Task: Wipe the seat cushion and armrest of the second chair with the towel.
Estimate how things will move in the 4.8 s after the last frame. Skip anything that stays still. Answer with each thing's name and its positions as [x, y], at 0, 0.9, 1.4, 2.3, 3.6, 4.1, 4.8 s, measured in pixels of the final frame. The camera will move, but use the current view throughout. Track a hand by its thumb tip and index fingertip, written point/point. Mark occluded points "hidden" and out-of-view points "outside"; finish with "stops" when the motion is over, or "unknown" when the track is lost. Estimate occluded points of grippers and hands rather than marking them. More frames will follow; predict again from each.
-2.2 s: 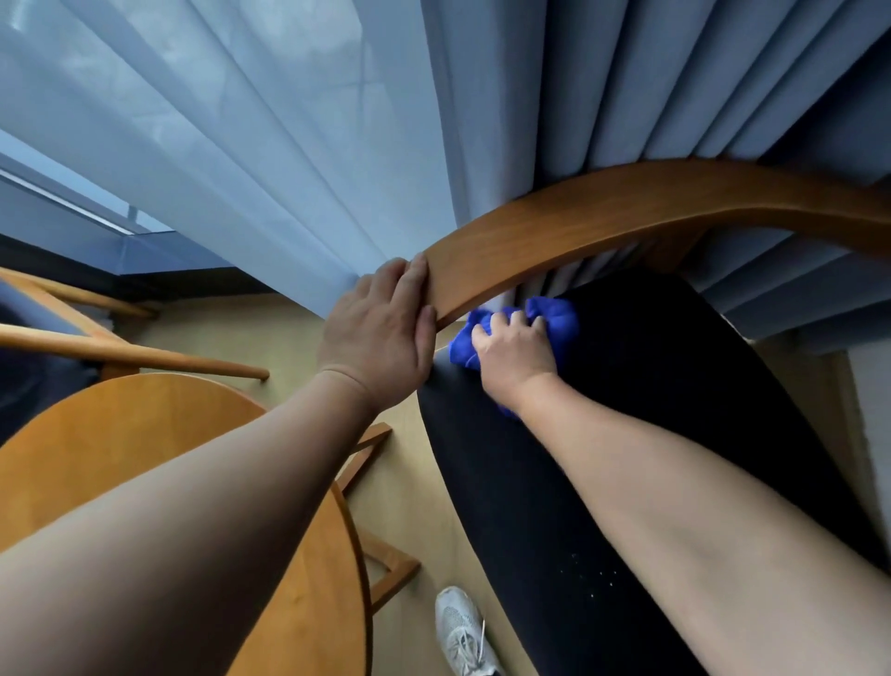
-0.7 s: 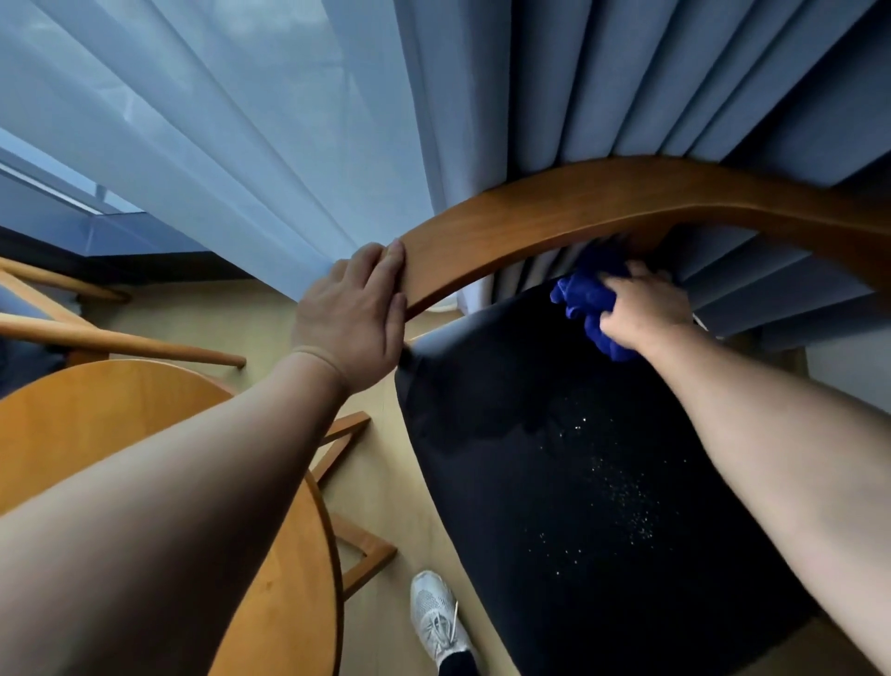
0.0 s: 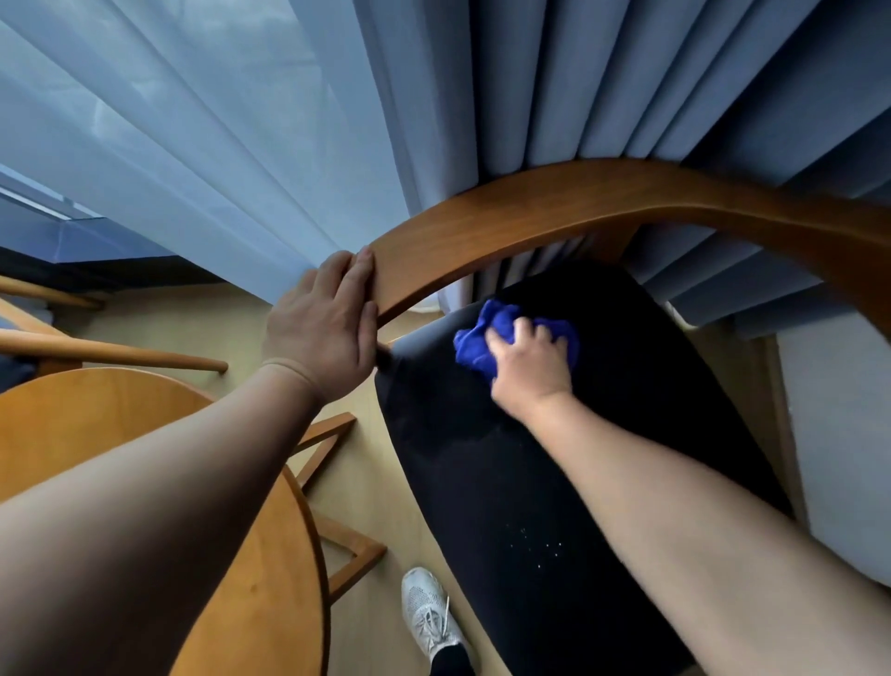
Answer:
blue towel: [510, 340] [518, 410] [670, 332] [507, 497] [539, 618] [541, 582] [630, 654]
left hand: [373, 303]/[359, 255] [374, 305]/[359, 252] [377, 303]/[363, 250] [380, 300]/[369, 245] [389, 574]/[427, 551] [407, 557]/[446, 539] [441, 546]/[475, 528]
right hand: [501, 374]/[495, 334] [536, 463]/[511, 421] [673, 342]/[676, 321] [485, 563]/[491, 505] [507, 659]/[517, 594] [518, 601]/[532, 543] [599, 656]/[640, 609]

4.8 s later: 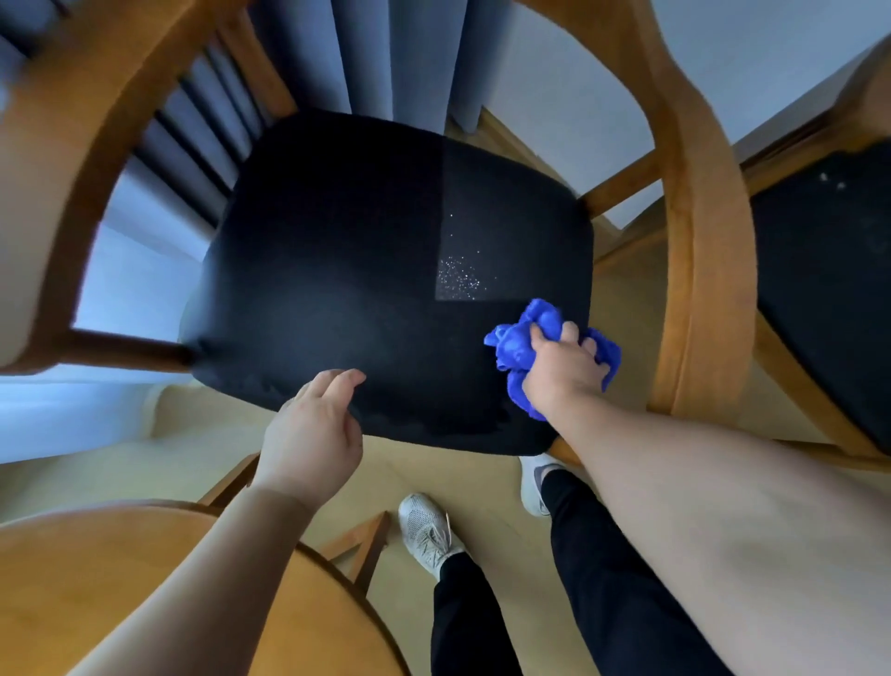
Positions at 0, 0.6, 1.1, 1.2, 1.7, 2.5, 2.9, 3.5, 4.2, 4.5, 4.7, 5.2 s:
blue towel: [546, 355] [436, 284] [415, 265] [414, 263] [473, 277] [401, 210] [440, 222] [494, 219] [479, 184] [560, 246] [558, 299] [506, 427]
left hand: [342, 409]/[358, 373] [302, 384]/[316, 344] [309, 368]/[329, 329] [312, 366]/[331, 327] [338, 356]/[354, 321] [298, 328]/[316, 293] [320, 321]/[340, 286] [304, 327]/[323, 290] [337, 307]/[353, 272] [335, 323]/[353, 287] [327, 337]/[347, 301] [283, 379]/[300, 335]
right hand: [531, 377]/[529, 324] [433, 299]/[423, 269] [356, 295]/[394, 235] [358, 298]/[391, 235] [468, 303]/[457, 259] [394, 249]/[381, 205] [431, 250]/[418, 203] [482, 234]/[485, 186] [468, 193]/[468, 151] [543, 245]/[567, 205] [543, 286]/[581, 256] [486, 438]/[510, 390]

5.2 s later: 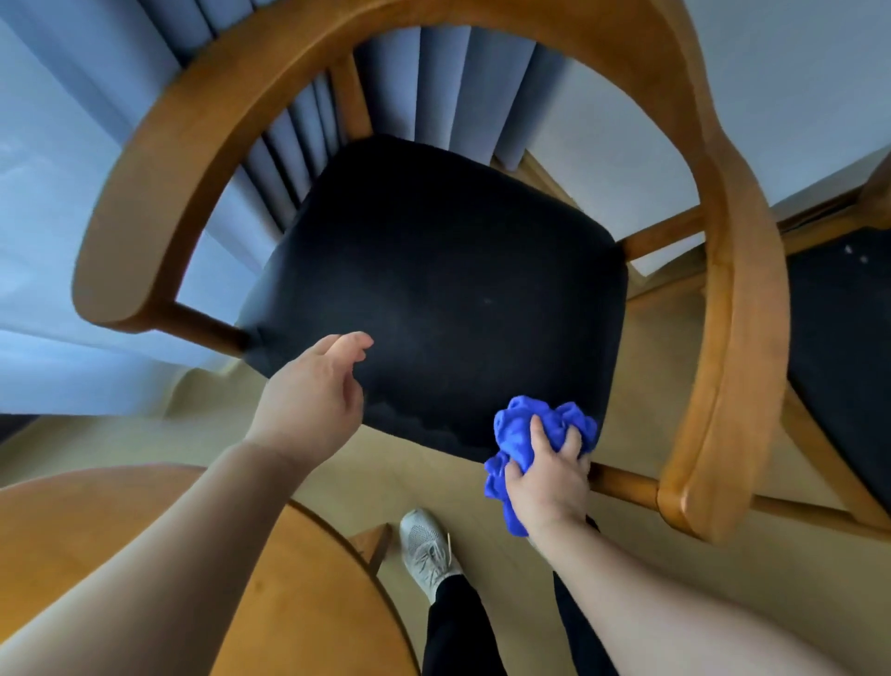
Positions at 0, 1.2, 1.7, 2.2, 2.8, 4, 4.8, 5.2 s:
blue towel: [533, 449] [504, 468] hidden hidden hidden hidden [105, 227] [135, 217]
left hand: [347, 372]/[367, 334] [346, 459]/[371, 407] unknown
right hand: [514, 456]/[540, 413] [513, 496]/[479, 448] unknown

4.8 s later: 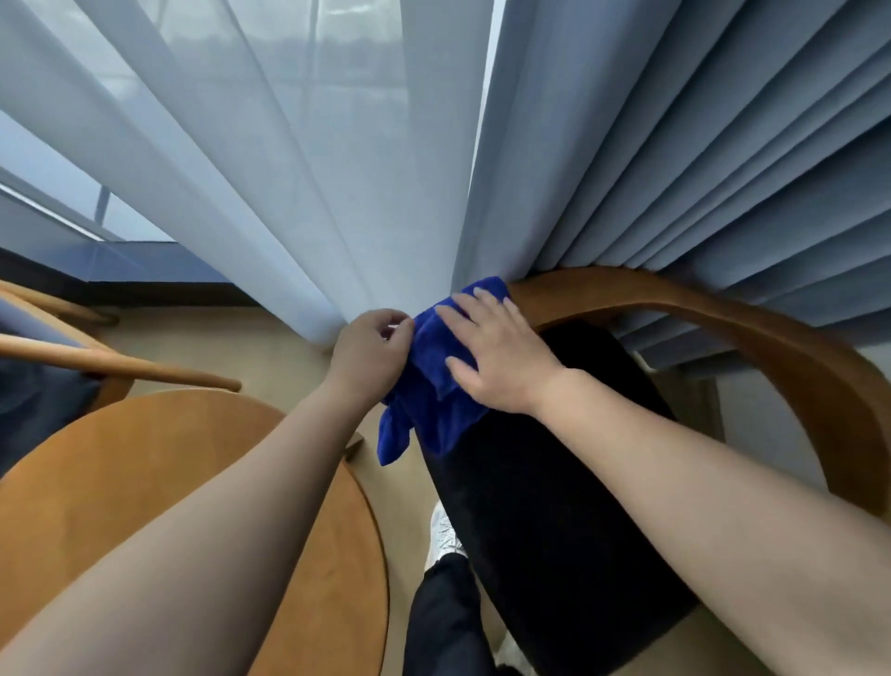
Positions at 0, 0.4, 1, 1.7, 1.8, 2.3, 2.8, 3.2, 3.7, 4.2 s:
blue towel: [439, 369] [446, 351] [531, 322] [669, 322] [689, 324] [779, 343] [809, 365] [805, 364] [857, 427] [866, 484]
left hand: [407, 318]/[413, 320] [357, 336]/[377, 323] [430, 328]/[455, 321] [559, 325]/[586, 323] [576, 326]/[601, 324] [629, 336]/[660, 336] [677, 344]/[713, 346] [707, 363]/[738, 367] [721, 404]/[760, 413] [722, 450]/[758, 467]
right hand: [443, 359]/[440, 296] [404, 413]/[411, 322] [540, 351]/[501, 322] [679, 343]/[638, 305] [697, 349]/[658, 302] [779, 372]/[747, 308] [747, 372]/[774, 318] [774, 380]/[798, 297] [842, 433]/outside [851, 485]/outside

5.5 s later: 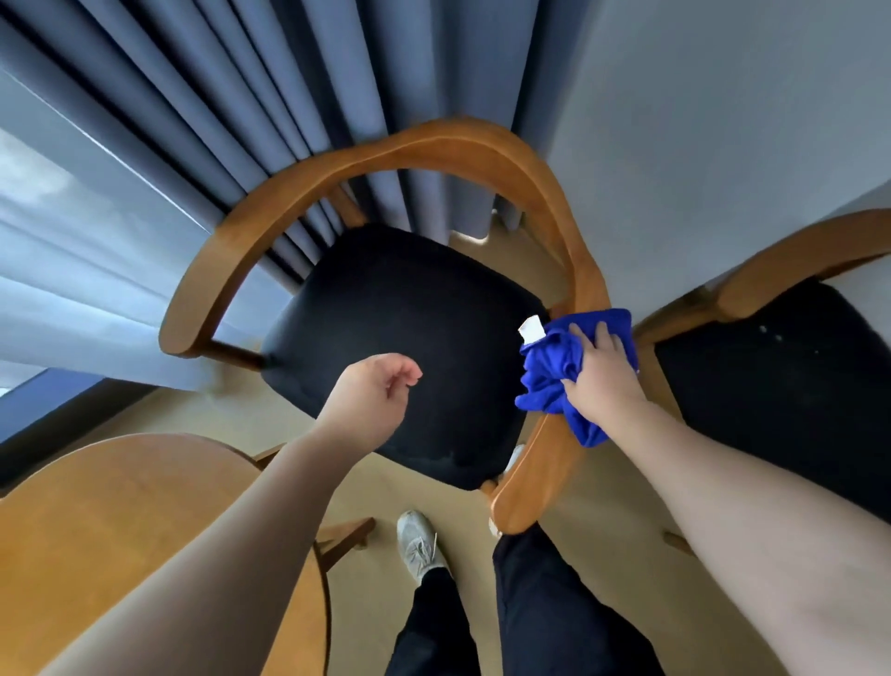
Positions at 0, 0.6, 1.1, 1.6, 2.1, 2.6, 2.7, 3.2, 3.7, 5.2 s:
blue towel: [574, 371] [537, 476] [509, 516] [518, 396] [454, 188] [442, 163] [457, 167] [550, 241] [552, 237] [318, 172]
left hand: [395, 380]/[419, 378] [374, 436]/[397, 440] [352, 438]/[376, 442] [317, 358]/[340, 355] [350, 272]/[371, 270] [359, 278]/[376, 276] [363, 284]/[381, 282] [376, 296]/[394, 298] [385, 286]/[403, 287] [287, 217]/[297, 201]
right hand: [565, 378]/[577, 323] [506, 494]/[539, 426] [508, 533]/[507, 475] [526, 412]/[505, 349] [478, 213]/[435, 187] [451, 186]/[422, 176] [467, 187]/[443, 179] [546, 264]/[534, 250] [547, 260]/[531, 249] [362, 222]/[299, 180]

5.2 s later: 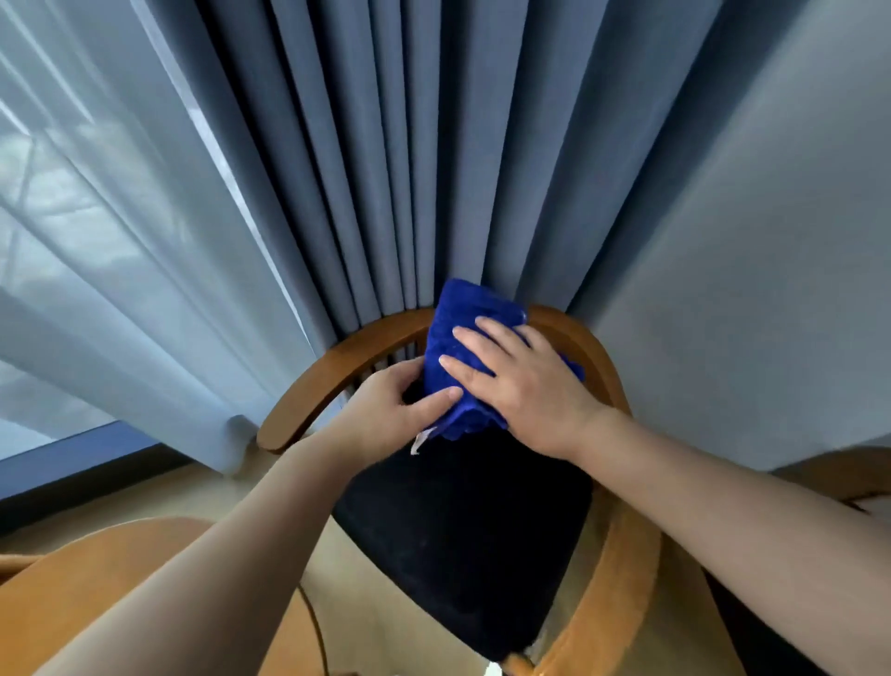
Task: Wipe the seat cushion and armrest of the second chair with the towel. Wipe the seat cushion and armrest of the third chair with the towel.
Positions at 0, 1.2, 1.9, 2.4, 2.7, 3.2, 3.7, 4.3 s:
blue towel: [476, 355] outside outside outside outside [889, 587] [808, 578] [779, 577]
left hand: [464, 389]/[453, 370] outside outside [882, 551]/outside [865, 519]/[872, 508] [824, 516]/[828, 492] [827, 507]/[831, 491] [826, 502]/[833, 486]
right hand: [492, 391]/[456, 355] outside outside outside outside outside/[886, 588] [846, 553]/[859, 541] [740, 597]/[775, 560]

